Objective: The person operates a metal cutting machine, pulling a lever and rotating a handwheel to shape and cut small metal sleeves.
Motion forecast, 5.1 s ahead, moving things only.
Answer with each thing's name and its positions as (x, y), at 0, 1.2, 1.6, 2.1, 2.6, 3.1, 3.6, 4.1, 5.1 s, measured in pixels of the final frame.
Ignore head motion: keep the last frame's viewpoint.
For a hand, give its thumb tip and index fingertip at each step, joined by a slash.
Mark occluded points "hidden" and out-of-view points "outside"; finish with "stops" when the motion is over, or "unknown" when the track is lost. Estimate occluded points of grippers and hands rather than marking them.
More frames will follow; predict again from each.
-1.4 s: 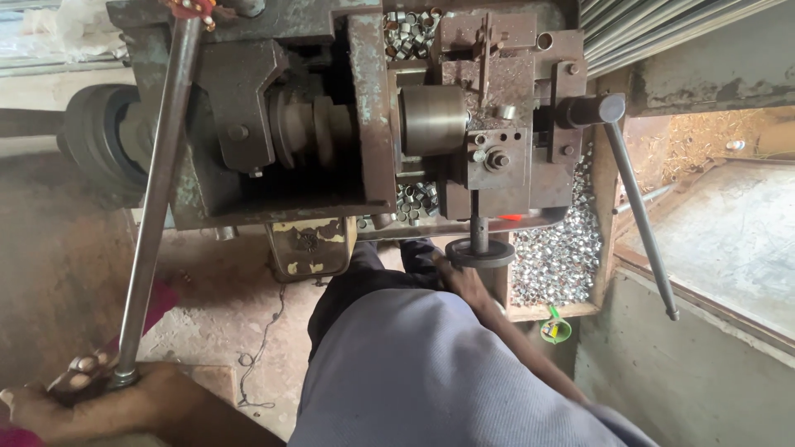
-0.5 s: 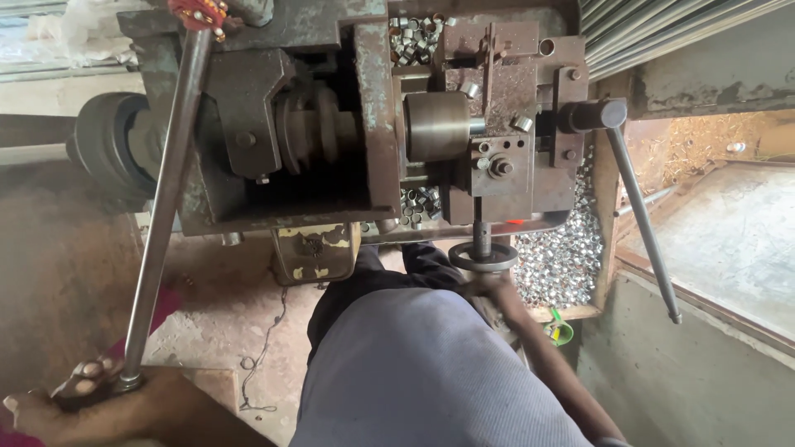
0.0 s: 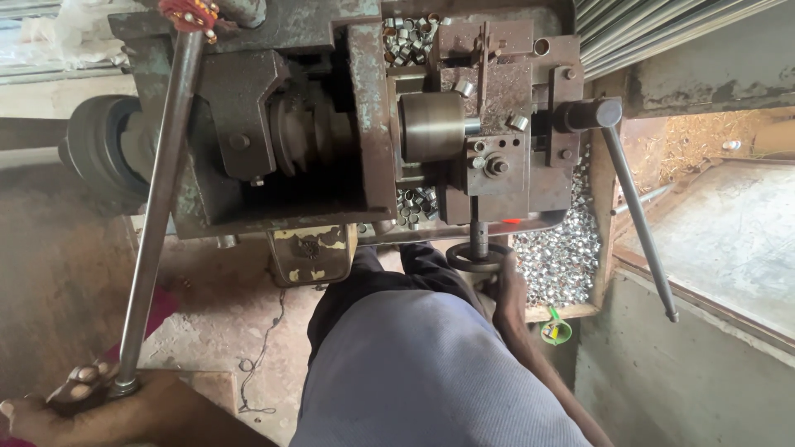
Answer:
left hand: (76, 385)/(21, 399) (79, 389)/(16, 396) (78, 388)/(27, 397) (75, 386)/(20, 394) (73, 384)/(26, 389) (68, 382)/(25, 388) (70, 383)/(33, 386) (62, 381)/(23, 392) (71, 385)/(27, 393)
right hand: (507, 254)/(480, 265) (474, 275)/(467, 275) (452, 262)/(451, 258) (454, 270)/(451, 264) (531, 249)/(494, 261) (502, 253)/(478, 271) (468, 277)/(460, 280) (467, 275)/(462, 282) (535, 247)/(497, 265)

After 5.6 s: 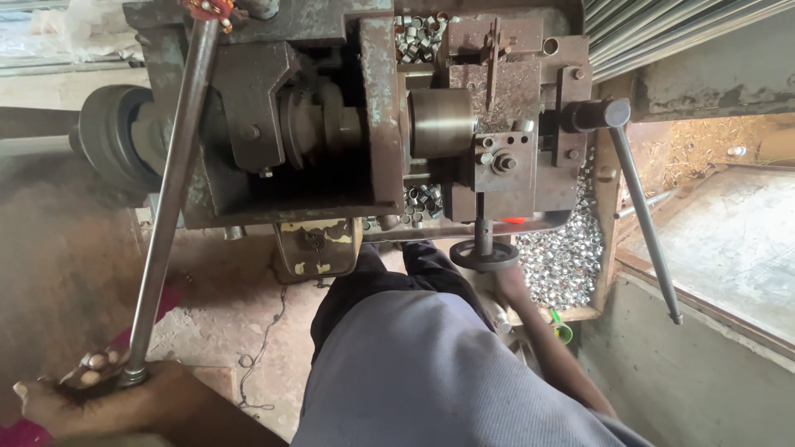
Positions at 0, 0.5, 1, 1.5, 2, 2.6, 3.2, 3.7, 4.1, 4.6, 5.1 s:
long steel lever: (169, 199) (192, 211) (177, 207) (176, 205) (178, 206) (174, 216) (166, 211) (165, 209) (162, 208) (166, 207) (171, 206)
left hand: (78, 367)/(33, 376) (109, 377)/(87, 390) (80, 377)/(39, 386) (81, 368)/(41, 383) (86, 373)/(42, 389) (75, 389)/(26, 398) (53, 389)/(7, 382) (61, 388)/(20, 379) (62, 387)/(17, 383) (73, 381)/(12, 389) (74, 385)/(24, 398)
right hand: (488, 259)/(478, 262) (473, 264)/(463, 256) (471, 270)/(471, 264) (539, 251)/(502, 258) (505, 258)/(486, 274) (459, 271)/(458, 264) (492, 274)/(482, 266) (529, 252)/(494, 262) (535, 250)/(498, 272) (499, 269)/(486, 265) (472, 263)/(463, 257)

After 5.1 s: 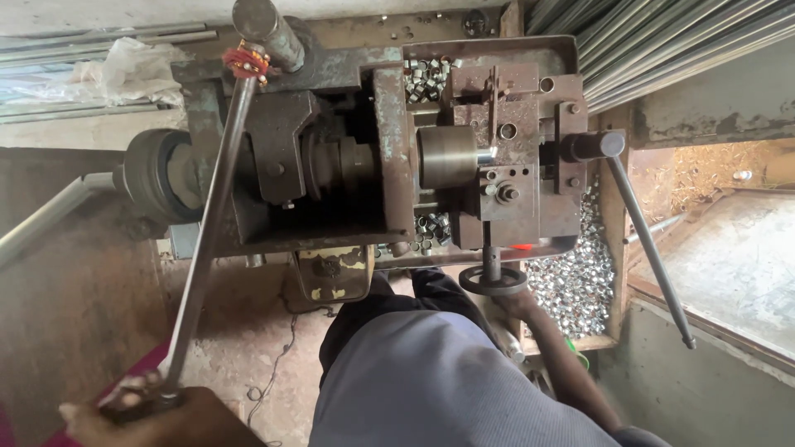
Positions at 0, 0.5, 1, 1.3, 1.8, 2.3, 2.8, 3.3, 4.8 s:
left hand: (120, 404)/(79, 413) (117, 397)/(67, 410) (108, 398)/(68, 410) (111, 393)/(65, 410) (115, 383)/(67, 404) (139, 382)/(121, 387) (114, 401)/(56, 413) (102, 400)/(58, 406) (131, 396)/(85, 413)
right hand: (481, 288)/(472, 282) (474, 288)/(471, 287) (541, 273)/(506, 287) (543, 272)/(508, 291) (490, 281)/(486, 283) (483, 281)/(473, 276) (488, 291)/(483, 285) (535, 278)/(500, 288) (470, 282)/(470, 283)

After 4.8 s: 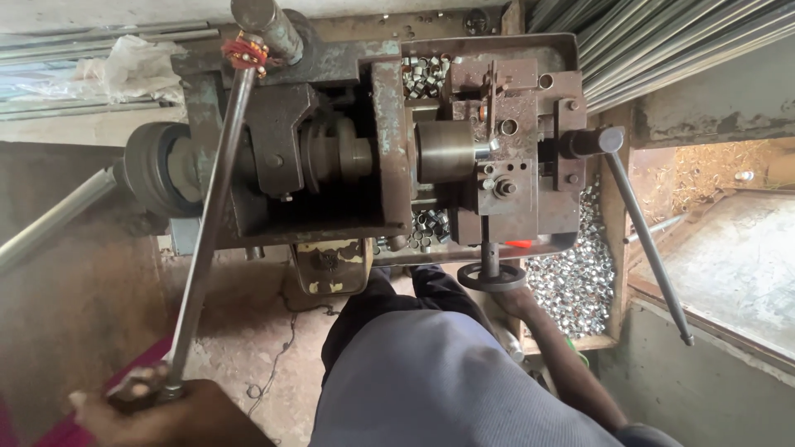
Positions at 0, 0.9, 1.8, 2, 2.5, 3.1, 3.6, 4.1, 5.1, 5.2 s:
left hand: (129, 389)/(83, 406) (102, 402)/(70, 398) (123, 392)/(93, 389) (124, 394)/(86, 401) (116, 385)/(70, 396) (111, 395)/(69, 395) (112, 396)/(67, 397) (116, 392)/(73, 393) (124, 398)/(68, 398) (105, 391)/(62, 389)
right hand: (471, 279)/(470, 280) (540, 274)/(506, 279) (510, 293)/(501, 291) (471, 294)/(473, 296) (488, 297)/(480, 290) (531, 273)/(500, 289) (545, 271)/(508, 293) (493, 295)/(492, 291) (475, 286)/(470, 278) (476, 289)/(467, 287)

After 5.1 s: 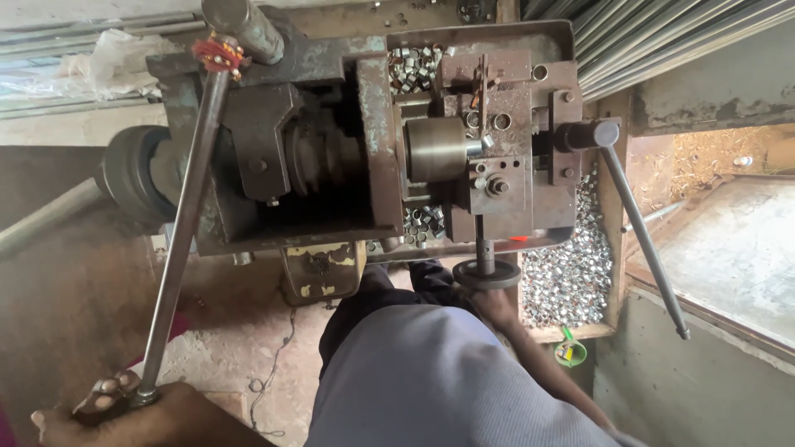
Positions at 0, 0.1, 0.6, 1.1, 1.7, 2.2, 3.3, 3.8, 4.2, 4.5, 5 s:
long steel lever: (183, 232) (181, 236) (182, 235) (187, 233) (203, 238) (186, 232) stops
left hand: (110, 408)/(49, 412) (91, 402)/(44, 403) (92, 406)/(54, 405) (99, 401)/(62, 403) (140, 388)/(93, 411) (98, 410)/(59, 407) (100, 400)/(58, 404) (111, 390)/(68, 402) (106, 405)/(49, 415) (109, 397)/(51, 411) (113, 403)/(56, 411)
right hand: (472, 280)/(467, 272) (473, 283)/(464, 280) (541, 266)/(504, 281) (462, 279)/(459, 281) (480, 277)/(473, 274) (497, 284)/(494, 274) (489, 275)/(482, 286) (464, 289)/(462, 298) (457, 286)/(453, 286) (491, 279)/(484, 274) (537, 265)/(501, 269)

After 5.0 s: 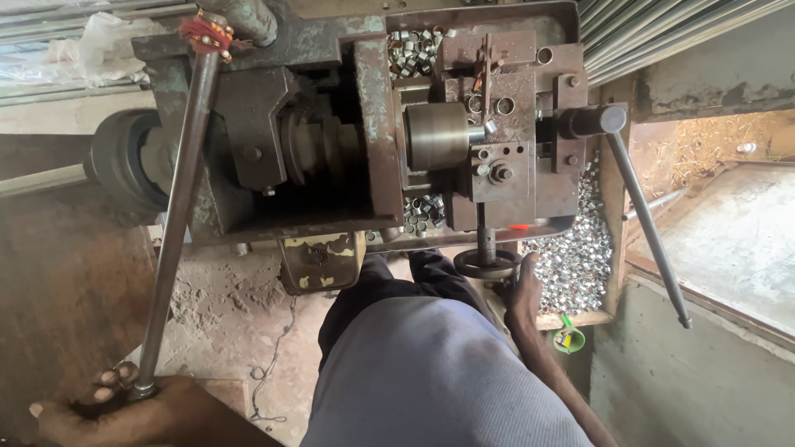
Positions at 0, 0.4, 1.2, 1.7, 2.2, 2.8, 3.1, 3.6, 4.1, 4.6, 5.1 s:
long steel lever: (175, 220) (179, 221) (188, 218) (181, 222) (179, 224) (181, 223) (182, 222) (191, 226) stops
small shiny metal sleeve: hidden hidden (495, 106) (495, 106) (495, 106) (495, 106) (495, 106) (495, 106) (495, 106) (487, 105) (530, 103)
left hand: (102, 398)/(43, 407) (95, 392)/(52, 396) (122, 380)/(74, 401) (98, 390)/(55, 397) (95, 391)/(58, 394) (96, 398)/(63, 389) (100, 402)/(64, 397) (124, 389)/(77, 402) (152, 386)/(111, 400) (144, 386)/(108, 403) (137, 384)/(106, 402)
right hand: (537, 256)/(501, 260) (543, 254)/(507, 273) (460, 268)/(463, 272) (499, 283)/(488, 281) (529, 260)/(498, 272) (543, 256)/(509, 273) (463, 272)/(460, 277) (485, 270)/(479, 265) (507, 279)/(510, 270) (504, 109)/(513, 88) (525, 116)/(533, 99)

